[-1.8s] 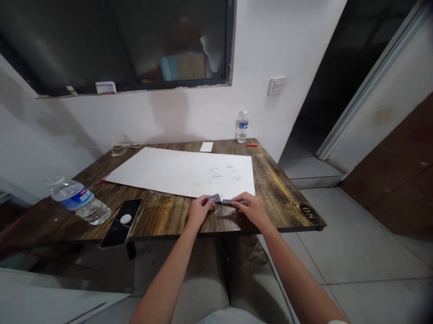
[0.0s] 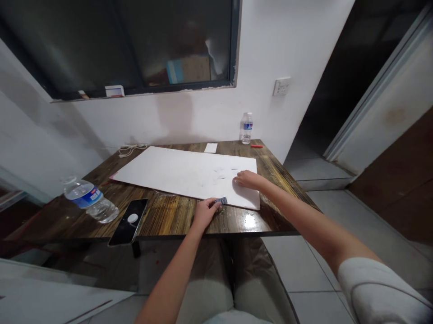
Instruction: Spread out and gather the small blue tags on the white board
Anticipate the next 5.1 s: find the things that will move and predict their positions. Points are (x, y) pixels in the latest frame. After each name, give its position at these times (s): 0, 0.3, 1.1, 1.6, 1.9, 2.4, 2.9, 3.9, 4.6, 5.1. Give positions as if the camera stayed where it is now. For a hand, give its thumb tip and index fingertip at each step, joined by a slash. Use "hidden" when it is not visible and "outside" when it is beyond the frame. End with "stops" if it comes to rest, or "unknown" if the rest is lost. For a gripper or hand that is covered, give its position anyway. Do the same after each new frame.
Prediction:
small blue tags: (223, 201) (222, 200) (223, 201) (219, 199) (218, 196) (218, 200) (222, 201) (220, 191) stops
left hand: (221, 202)/(222, 203) (220, 202)/(222, 204) (221, 202)/(222, 203) (218, 200)/(219, 201) (216, 199)/(217, 198) (217, 201)/(221, 199) (222, 203)/(225, 200) (218, 193)/(221, 189) (219, 193)/(220, 193) (218, 192)/(218, 192)
right hand: (239, 182)/(236, 182) (239, 182)/(235, 182) (241, 182)/(238, 183) (241, 180)/(236, 180) (223, 193)/(222, 192) (222, 200)/(223, 199) (225, 200)/(226, 199) (222, 195)/(225, 192) (226, 188)/(226, 187) (239, 185)/(241, 182)

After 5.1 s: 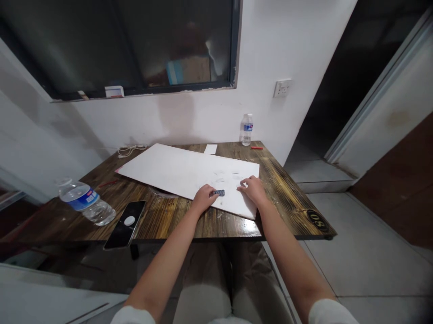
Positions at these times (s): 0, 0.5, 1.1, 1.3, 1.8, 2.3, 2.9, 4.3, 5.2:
small blue tags: (220, 193) (221, 193) (219, 188) (220, 189) (219, 189) (223, 191) (223, 191) (225, 182) (225, 186)
left hand: (217, 195)/(217, 195) (218, 195)/(217, 196) (216, 191)/(216, 193) (217, 192)/(217, 194) (217, 192)/(219, 194) (202, 188)/(201, 182) (201, 186)/(202, 186) (213, 189)/(215, 181) (218, 205)/(218, 203)
right hand: (238, 188)/(241, 184) (239, 186)/(241, 184) (226, 189)/(227, 190) (225, 191)/(221, 191) (222, 198)/(217, 193) (225, 193)/(220, 189) (226, 193)/(222, 191) (228, 184)/(225, 181) (230, 187)/(225, 184)

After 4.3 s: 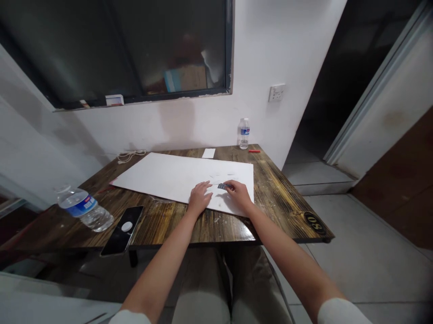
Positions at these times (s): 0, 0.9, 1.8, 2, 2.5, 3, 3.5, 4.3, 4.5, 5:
small blue tags: (223, 186) (222, 190) (220, 192) (219, 194) stops
left hand: (211, 193)/(213, 185) (216, 209)/(216, 207) (212, 198)/(216, 196) (214, 200)/(219, 199) (214, 198)/(214, 193) (216, 199)/(214, 196) stops
right hand: (226, 188)/(222, 185) (227, 191)/(223, 188) (224, 193)/(220, 190) (222, 194)/(219, 192) (219, 199)/(213, 194) (221, 199)/(219, 195) (220, 199)/(219, 196) (220, 197)/(218, 197) (220, 197)/(219, 197) (236, 181)/(233, 176)

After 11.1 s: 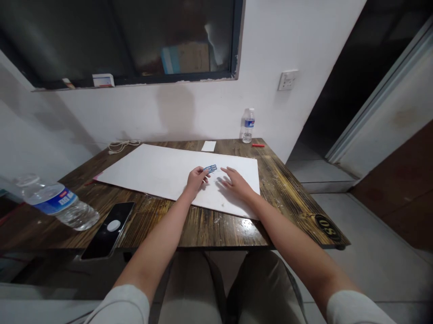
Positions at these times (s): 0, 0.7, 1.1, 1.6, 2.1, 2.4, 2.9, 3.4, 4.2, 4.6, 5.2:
small blue tags: (211, 168) (214, 172) (220, 179) (222, 181) (222, 181) (222, 181) (221, 180) (220, 178) (220, 179) (221, 184) (221, 185)
left hand: (210, 170)/(206, 174) (214, 172)/(209, 175) (220, 181)/(216, 182) (220, 182)/(216, 183) (219, 181)/(216, 183) (219, 181)/(217, 183) (219, 181)/(215, 182) (218, 179)/(215, 180) (218, 181)/(215, 182) (219, 188)/(218, 186) (221, 188)/(220, 185)
right hand: (223, 181)/(219, 169) (224, 183)/(220, 184) (224, 178)/(221, 178) (224, 176)/(223, 175) (230, 178)/(231, 172) (234, 177)/(231, 175) (236, 178)/(232, 176) (236, 179)/(231, 176) (225, 180)/(223, 180) (222, 185)/(223, 183) (223, 188)/(223, 186)

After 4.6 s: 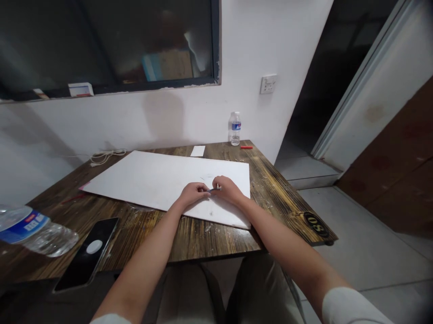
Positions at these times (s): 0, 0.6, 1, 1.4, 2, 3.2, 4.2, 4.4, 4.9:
small blue tags: (211, 191) (211, 191) (215, 183) (219, 177) (218, 178) (217, 179) (214, 181) (212, 182) (212, 184)
left hand: (210, 195)/(208, 193) (211, 195)/(210, 192) (211, 193)/(210, 178) (209, 189)/(208, 181) (211, 192)/(209, 179) (208, 193)/(209, 194) (205, 186)/(206, 184) (206, 185)/(207, 187) (208, 185)/(210, 187)
right hand: (212, 192)/(213, 189) (214, 194)/(213, 192) (216, 186)/(216, 186) (219, 179)/(220, 180) (218, 181)/(220, 182) (218, 182)/(219, 183) (215, 183)/(217, 185) (213, 185)/(217, 186) (212, 189)/(216, 187)

